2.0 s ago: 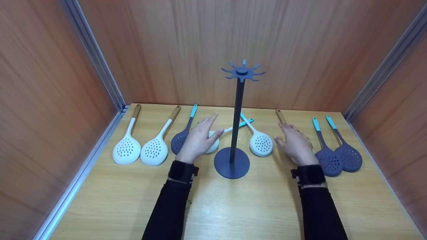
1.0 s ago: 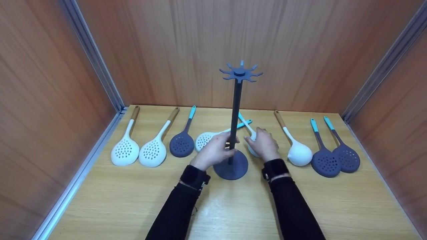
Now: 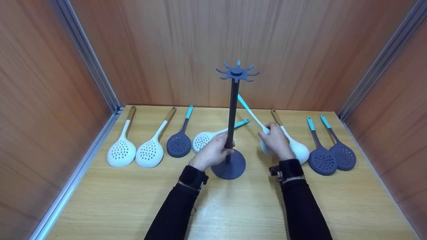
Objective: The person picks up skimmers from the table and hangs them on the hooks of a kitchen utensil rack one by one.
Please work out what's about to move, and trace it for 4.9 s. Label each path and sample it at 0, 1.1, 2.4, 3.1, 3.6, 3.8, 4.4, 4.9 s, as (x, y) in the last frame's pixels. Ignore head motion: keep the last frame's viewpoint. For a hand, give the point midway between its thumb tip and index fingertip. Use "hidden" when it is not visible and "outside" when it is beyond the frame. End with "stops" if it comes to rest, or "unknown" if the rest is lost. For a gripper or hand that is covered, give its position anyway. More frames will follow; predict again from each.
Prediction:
white skimmer with teal handle: (264, 129) (273, 120) (272, 111) (271, 110) stops
right hand: (259, 130) (268, 118) (268, 113) (267, 111) stops

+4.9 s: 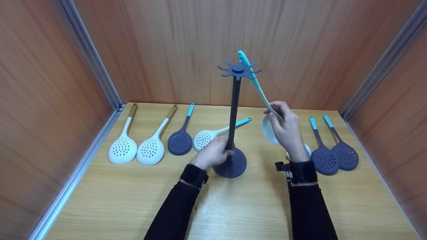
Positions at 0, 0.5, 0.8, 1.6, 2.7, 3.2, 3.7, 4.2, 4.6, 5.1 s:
white skimmer with teal handle: (270, 108) (270, 109) (271, 108) (270, 106) (259, 111) (255, 112) (249, 112) (247, 110) (244, 111) (244, 111)
right hand: (267, 109) (268, 110) (267, 109) (269, 109) (256, 116) (252, 119) (248, 121) stops

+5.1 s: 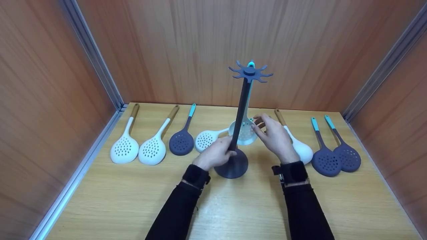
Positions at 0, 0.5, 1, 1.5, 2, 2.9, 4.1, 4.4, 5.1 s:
white ladle with wooden handle: (291, 135) (291, 135) (291, 135) (291, 135) (282, 131) (282, 131) (270, 135) stops
right hand: (250, 122) (261, 117) (262, 123) (269, 125) (274, 125) (278, 134) (270, 137) (274, 137) (275, 137)

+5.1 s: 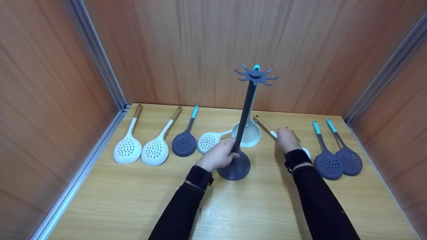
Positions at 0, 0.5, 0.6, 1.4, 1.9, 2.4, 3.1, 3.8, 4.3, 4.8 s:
white ladle with wooden handle: (279, 138) (280, 137) (279, 135) (280, 133) (282, 132) (284, 131) (285, 130) (285, 124) (286, 121) (285, 119)
right hand: (277, 140) (277, 139) (277, 138) (277, 132) (279, 130) (280, 131) (282, 130) (284, 125) (284, 122) (283, 120)

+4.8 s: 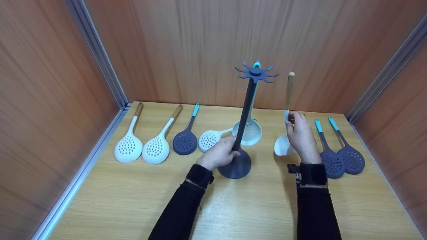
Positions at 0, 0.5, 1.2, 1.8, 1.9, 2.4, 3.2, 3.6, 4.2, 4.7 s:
white ladle with wooden handle: (286, 117) (287, 115) (286, 113) (285, 111) (285, 112) (284, 111) (283, 110) (281, 110) stops
right hand: (284, 118) (284, 116) (284, 114) (282, 113) (283, 113) (281, 112) (280, 111) stops

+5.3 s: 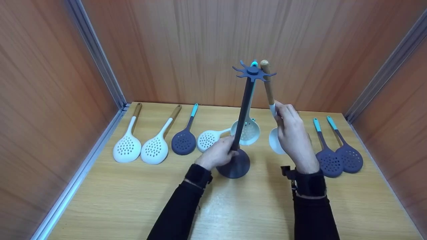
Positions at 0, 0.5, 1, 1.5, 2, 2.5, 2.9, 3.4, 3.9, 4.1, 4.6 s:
white ladle with wooden handle: (274, 111) (270, 113) (267, 113) (267, 114) (263, 115) (259, 115) (256, 114) stops
right hand: (271, 110) (267, 112) (265, 113) (264, 115) (260, 116) (256, 116) (256, 116) (261, 115) (267, 116) (270, 116) (272, 116)

